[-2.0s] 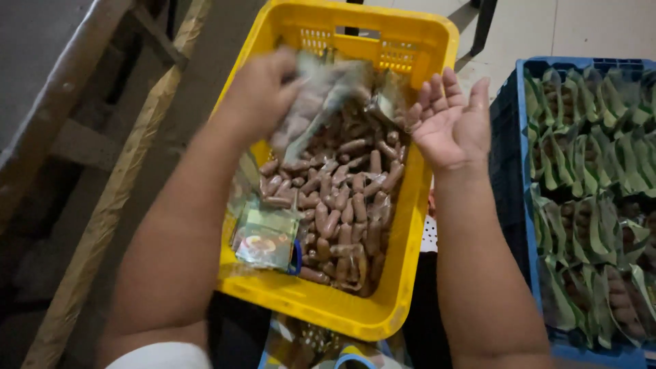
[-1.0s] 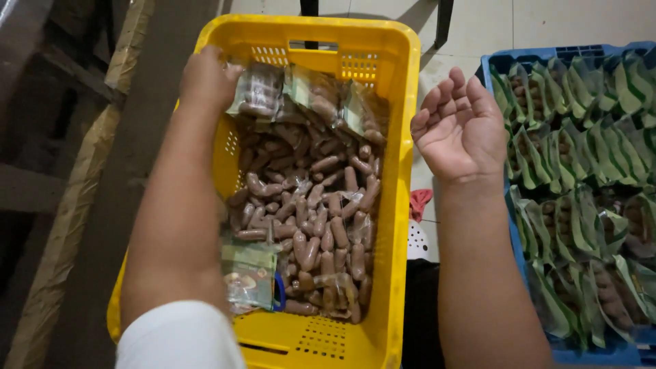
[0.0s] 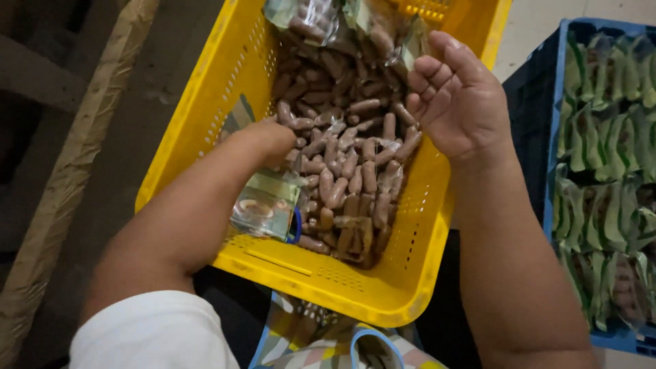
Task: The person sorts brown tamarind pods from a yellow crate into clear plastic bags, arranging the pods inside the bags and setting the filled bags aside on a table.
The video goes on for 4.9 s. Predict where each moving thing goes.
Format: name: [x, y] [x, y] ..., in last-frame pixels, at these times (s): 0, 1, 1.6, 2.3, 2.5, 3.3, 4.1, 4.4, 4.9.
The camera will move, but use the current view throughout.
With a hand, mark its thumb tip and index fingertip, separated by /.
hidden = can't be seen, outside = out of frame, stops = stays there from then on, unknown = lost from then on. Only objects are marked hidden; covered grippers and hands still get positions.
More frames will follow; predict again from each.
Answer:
clear plastic bag with green label: [265, 204] [265, 204] [265, 204] [269, 207] [271, 200] [372, 91] [405, 84] [411, 87] [402, 80]
left hand: [279, 171]/[276, 159] [284, 134]/[296, 131] [317, 47]/[319, 39] [276, 176]/[310, 170] [281, 162]/[301, 150] [363, 78]/[366, 56] [376, 107]/[371, 102] [348, 135]/[335, 127] [329, 73]/[330, 53]
right hand: [451, 46]/[434, 38] [401, 72]/[392, 68] [359, 103]/[354, 86] [367, 100]/[362, 87] [366, 101]/[361, 87] [349, 125]/[344, 104] [423, 58]/[420, 49] [420, 73]/[405, 44] [399, 67]/[390, 45]

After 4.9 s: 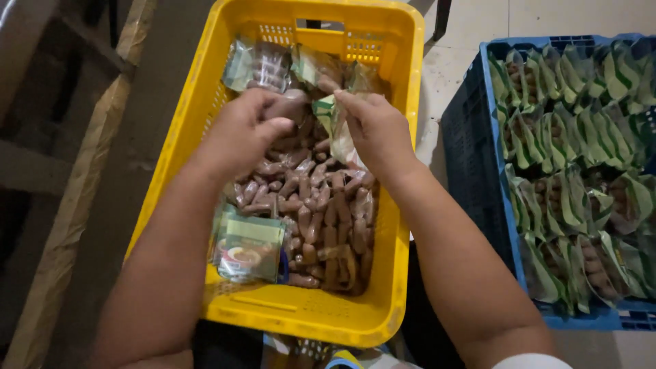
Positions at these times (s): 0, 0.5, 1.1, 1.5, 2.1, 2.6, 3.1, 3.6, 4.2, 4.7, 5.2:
clear plastic bag with green label: [340, 128] [336, 136] [315, 119] [314, 132] [310, 120] [324, 103] [307, 122] [318, 113] [355, 99] [360, 86] [337, 102]
left hand: [284, 128]/[282, 111] [321, 152]/[315, 150] [320, 140]/[308, 151] [322, 155]/[311, 154] [300, 137]/[277, 150] [275, 119]/[275, 102] [300, 137]/[309, 136] [284, 136]/[290, 125] [310, 192]/[297, 193] [277, 107]/[276, 92] [278, 96]/[278, 80]
right hand: [345, 112]/[333, 96] [332, 121]/[319, 109] [366, 79]/[383, 51] [334, 120]/[337, 124] [334, 110]/[326, 107] [340, 100]/[344, 91] [336, 105]/[321, 118] [355, 89]/[320, 96] [401, 77]/[359, 65] [397, 61]/[353, 76] [379, 80]/[338, 93]

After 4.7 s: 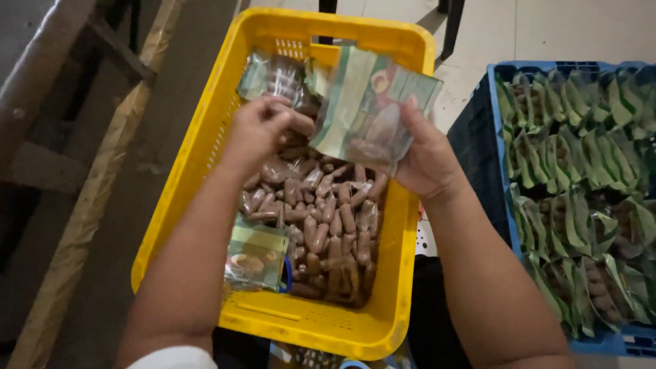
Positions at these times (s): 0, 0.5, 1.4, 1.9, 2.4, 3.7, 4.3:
clear plastic bag with green label: [375, 111] [356, 122] [349, 134] [343, 135] [345, 128] [344, 132] [344, 134]
left hand: [289, 122]/[289, 107] [293, 113]/[293, 98] [331, 136]/[319, 140] [337, 157]/[327, 157] [314, 143]/[308, 146] [338, 150]/[332, 136] [326, 146]/[325, 147]
right hand: [408, 85]/[365, 97] [390, 102]/[350, 112] [360, 119]/[339, 127] [358, 117]/[348, 130] [394, 101]/[337, 108] [355, 124]/[346, 129] [355, 134]/[343, 132]

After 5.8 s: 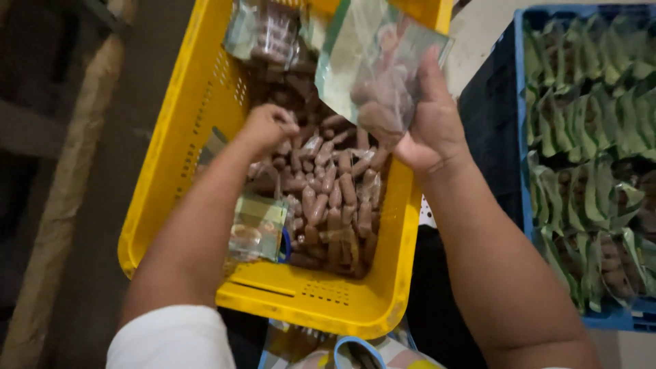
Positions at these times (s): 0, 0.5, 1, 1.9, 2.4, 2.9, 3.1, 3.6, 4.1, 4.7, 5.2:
clear plastic bag with green label: [381, 67] [358, 85] [349, 109] [421, 50] [436, 55] [436, 56] [443, 56] [442, 56] [443, 46] [355, 88] [340, 108]
crumpled clear plastic wrappers: hidden [267, 104] hidden hidden hidden hidden hidden hidden hidden [273, 118] [269, 115]
left hand: [296, 128]/[295, 125] [278, 61]/[262, 56] [331, 97]/[310, 108] [286, 87]/[289, 86] [362, 139]/[347, 140] [343, 129]/[336, 128] [314, 151]/[308, 144] [377, 124]/[379, 114] [383, 106]/[374, 111] [281, 71]/[276, 48] [338, 100]/[327, 99]
right hand: [432, 46]/[382, 44] [403, 47]/[362, 73] [361, 86]/[346, 94] [460, 39]/[417, 30] [499, 36]/[450, 16] [508, 38]/[450, 20] [513, 38]/[457, 21] [510, 35]/[457, 10] [509, 35]/[450, 17] [423, 45]/[350, 61] [347, 100]/[334, 93]

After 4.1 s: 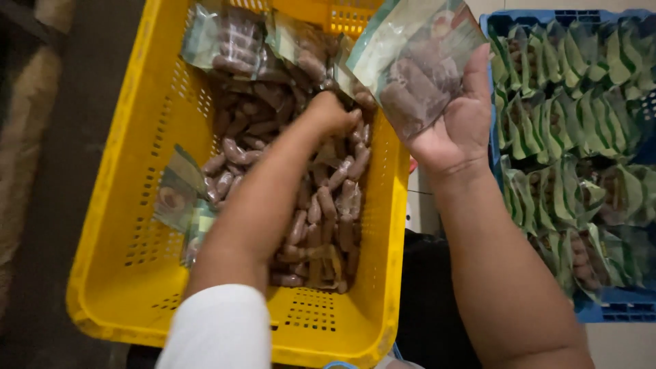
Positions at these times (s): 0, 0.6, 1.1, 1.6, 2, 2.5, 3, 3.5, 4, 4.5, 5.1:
clear plastic bag with green label: [417, 62] [329, 106] [315, 129] [321, 117] [352, 90] [362, 79] [348, 87] [322, 124] [316, 133] [326, 122] [346, 140]
brown pod: hidden hidden hidden hidden hidden hidden [248, 110] [272, 114] hidden hidden hidden
crumpled clear plastic wrappers: hidden [239, 148] [235, 142] [232, 136] [229, 132] hidden hidden hidden hidden [272, 164] outside
left hand: [358, 118]/[348, 122] [245, 97]/[238, 70] [311, 127]/[299, 126] [292, 136]/[279, 145] [229, 99]/[233, 96] [257, 141]/[259, 137] [257, 111]/[243, 117] [286, 145]/[277, 116] [306, 125]/[293, 137] [287, 100]/[266, 121] outside
right hand: [484, 53]/[423, 31] [399, 65]/[321, 80] [321, 122]/[306, 113] [325, 134]/[317, 115] [388, 86]/[356, 71] [405, 68]/[370, 65] [388, 71]/[353, 72] [348, 93]/[317, 100] [326, 108]/[312, 122] [351, 94]/[322, 111] [388, 129]/[385, 148]

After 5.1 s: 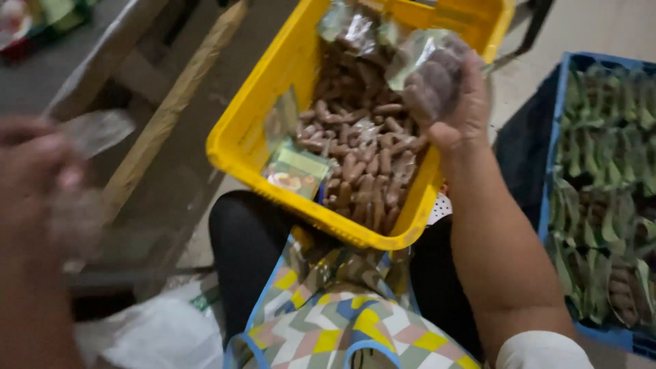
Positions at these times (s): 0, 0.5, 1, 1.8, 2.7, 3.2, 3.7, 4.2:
clear plastic bag with green label: [430, 74] [435, 76] [491, 67] [469, 55] [397, 26] [378, 15] [358, 32] [358, 32]
crumpled clear plastic wrappers: [87, 169] outside hidden hidden hidden hidden hidden hidden
left hand: [53, 145]/[53, 128] outside [64, 275]/[18, 240] [438, 72]/[416, 77] [394, 30]/[393, 22] outside [330, 129]/[324, 128] [334, 159]/[332, 153]
right hand: [466, 48]/[459, 71] [465, 57]/[443, 40] [525, 48]/[491, 31] [503, 42]/[479, 45] [567, 52]/[536, 50] [567, 47]/[552, 42] [551, 48]/[535, 40] [518, 43]/[507, 39]

